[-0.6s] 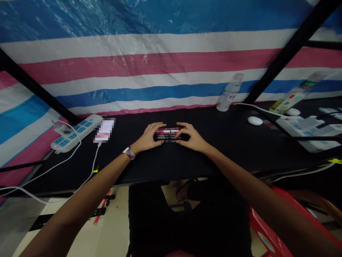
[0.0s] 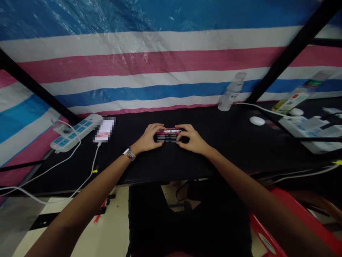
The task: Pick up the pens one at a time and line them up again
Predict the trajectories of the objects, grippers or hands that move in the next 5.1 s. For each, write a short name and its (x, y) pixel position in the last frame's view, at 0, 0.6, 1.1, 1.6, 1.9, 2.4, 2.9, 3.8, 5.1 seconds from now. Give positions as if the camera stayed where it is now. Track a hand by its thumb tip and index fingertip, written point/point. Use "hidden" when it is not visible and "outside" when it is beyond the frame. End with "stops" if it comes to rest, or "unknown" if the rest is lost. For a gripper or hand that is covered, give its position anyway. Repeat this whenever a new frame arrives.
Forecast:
grey and black pen: (168, 141) (169, 140) (170, 140) (170, 140) (170, 140) (170, 140) (170, 148) (166, 150) (167, 118)
white and pink pen: (168, 131) (169, 132) (169, 131) (169, 130) (169, 130) (169, 130) (170, 137) stops
left hand: (161, 142)/(167, 131) (162, 141)/(167, 131) (161, 134)/(163, 126) (158, 121)/(159, 120) (157, 121)/(159, 121) (157, 122)/(160, 122) (159, 130)/(162, 130) (152, 131)/(151, 128) (160, 118)/(160, 117)
right hand: (178, 142)/(178, 142) (177, 140)/(178, 142) (179, 131)/(177, 128) (177, 121)/(175, 117) (177, 121)/(173, 117) (175, 121)/(172, 119) (176, 129)/(172, 127) (173, 146)/(170, 149) (172, 114)/(173, 115)

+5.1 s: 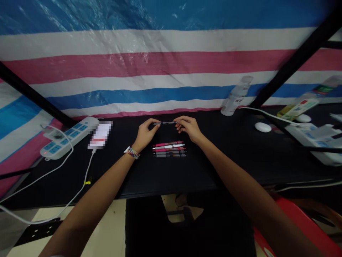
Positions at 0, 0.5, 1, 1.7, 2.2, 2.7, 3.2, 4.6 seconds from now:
grey and black pen: (168, 123) (168, 124) (167, 122) (168, 123) (169, 120) (173, 118) (176, 118) (168, 122)
left hand: (160, 123)/(160, 122) (160, 125)/(162, 124) (160, 123)/(160, 123) (158, 121)/(158, 126) (156, 123)/(155, 122) (154, 123)/(153, 120) (153, 123)/(152, 120) (160, 125)/(158, 117)
right hand: (174, 119)/(174, 120) (174, 122)/(174, 121) (174, 122)/(174, 120) (176, 120)/(176, 120) (180, 118)/(180, 118) (184, 117)/(183, 117) (185, 117)/(185, 116) (176, 121)/(177, 120)

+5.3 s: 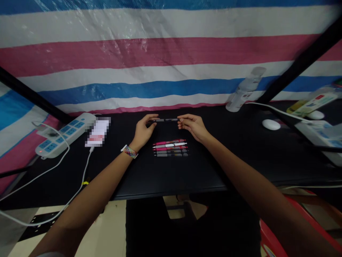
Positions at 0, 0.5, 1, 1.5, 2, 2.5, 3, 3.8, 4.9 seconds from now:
grey and black pen: (169, 120) (169, 121) (171, 118) (171, 118) (172, 117) (172, 118) (171, 119) (170, 122) (172, 139)
left hand: (158, 122)/(158, 116) (160, 122)/(161, 121) (161, 122)/(161, 119) (162, 122)/(162, 120) (163, 122)/(163, 121) (163, 123)/(163, 122) (163, 123)/(162, 121) (162, 121)/(162, 124) (167, 139)/(164, 140)
right hand: (178, 119)/(178, 118) (178, 120)/(178, 118) (185, 115)/(180, 111) (184, 117)/(182, 111) (181, 118)/(182, 111) (184, 113)/(183, 111) (183, 113)/(182, 112) (177, 117)/(179, 120) (179, 139)/(179, 139)

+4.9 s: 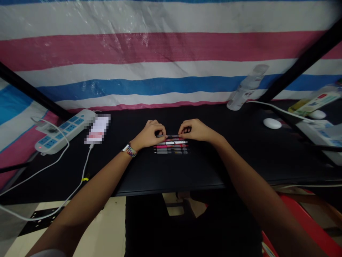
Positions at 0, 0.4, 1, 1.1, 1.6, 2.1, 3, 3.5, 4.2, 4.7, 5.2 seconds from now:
grey and black pen: (171, 152) (171, 152) (171, 152) (171, 152) (171, 152) (171, 152) (167, 149) (167, 154) (174, 130) (174, 121) (174, 121)
left hand: (167, 136)/(164, 137) (165, 135)/(164, 138) (169, 132)/(171, 132) (169, 131)/(171, 132) (167, 126)/(169, 130) (164, 122)/(167, 128) (161, 121)/(165, 127) (161, 121)/(165, 127) (172, 127)/(170, 131) (165, 120)/(165, 122) (165, 120)/(165, 124)
right hand: (180, 136)/(179, 136) (181, 136)/(180, 137) (176, 126)/(175, 128) (177, 123)/(174, 125) (174, 130)/(170, 127) (174, 125)/(171, 125) (166, 150)/(164, 156) (165, 156)/(167, 154) (174, 132)/(171, 131) (184, 117)/(183, 118) (183, 117)/(182, 117)

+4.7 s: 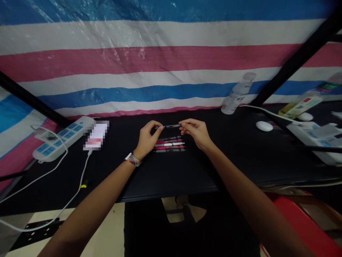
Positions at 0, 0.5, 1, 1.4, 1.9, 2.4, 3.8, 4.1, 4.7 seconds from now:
grey and black pen: (172, 126) (171, 126) (172, 127) (172, 128) (172, 125) (173, 125) (182, 120) (183, 120) (177, 123)
left hand: (162, 126)/(163, 128) (163, 125)/(162, 129) (166, 130)/(169, 128) (166, 129)/(168, 130) (164, 126)/(164, 131) (164, 127)/(165, 129) (157, 125)/(157, 123) (157, 124)/(157, 122) (160, 126)/(159, 124)
right hand: (180, 123)/(179, 123) (179, 123)/(179, 123) (179, 124)/(179, 123) (179, 124)/(179, 124) (179, 123)/(179, 122) (181, 121)/(181, 120) (196, 119)/(193, 117) (197, 119)/(195, 117) (188, 121)/(187, 119)

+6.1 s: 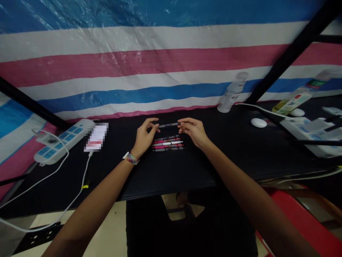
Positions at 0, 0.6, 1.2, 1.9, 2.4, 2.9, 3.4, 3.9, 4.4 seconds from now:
left hand: (158, 123)/(159, 119) (161, 126)/(162, 125) (162, 126)/(162, 123) (162, 126)/(162, 124) (163, 126)/(163, 124) (164, 127)/(163, 125) stops
right hand: (179, 123)/(179, 121) (180, 123)/(178, 122) (184, 122)/(179, 117) (186, 120)/(180, 116) (186, 120)/(181, 116) (187, 119)/(182, 116) (187, 117)/(181, 116) (184, 118)/(182, 117) (186, 113)/(182, 116)

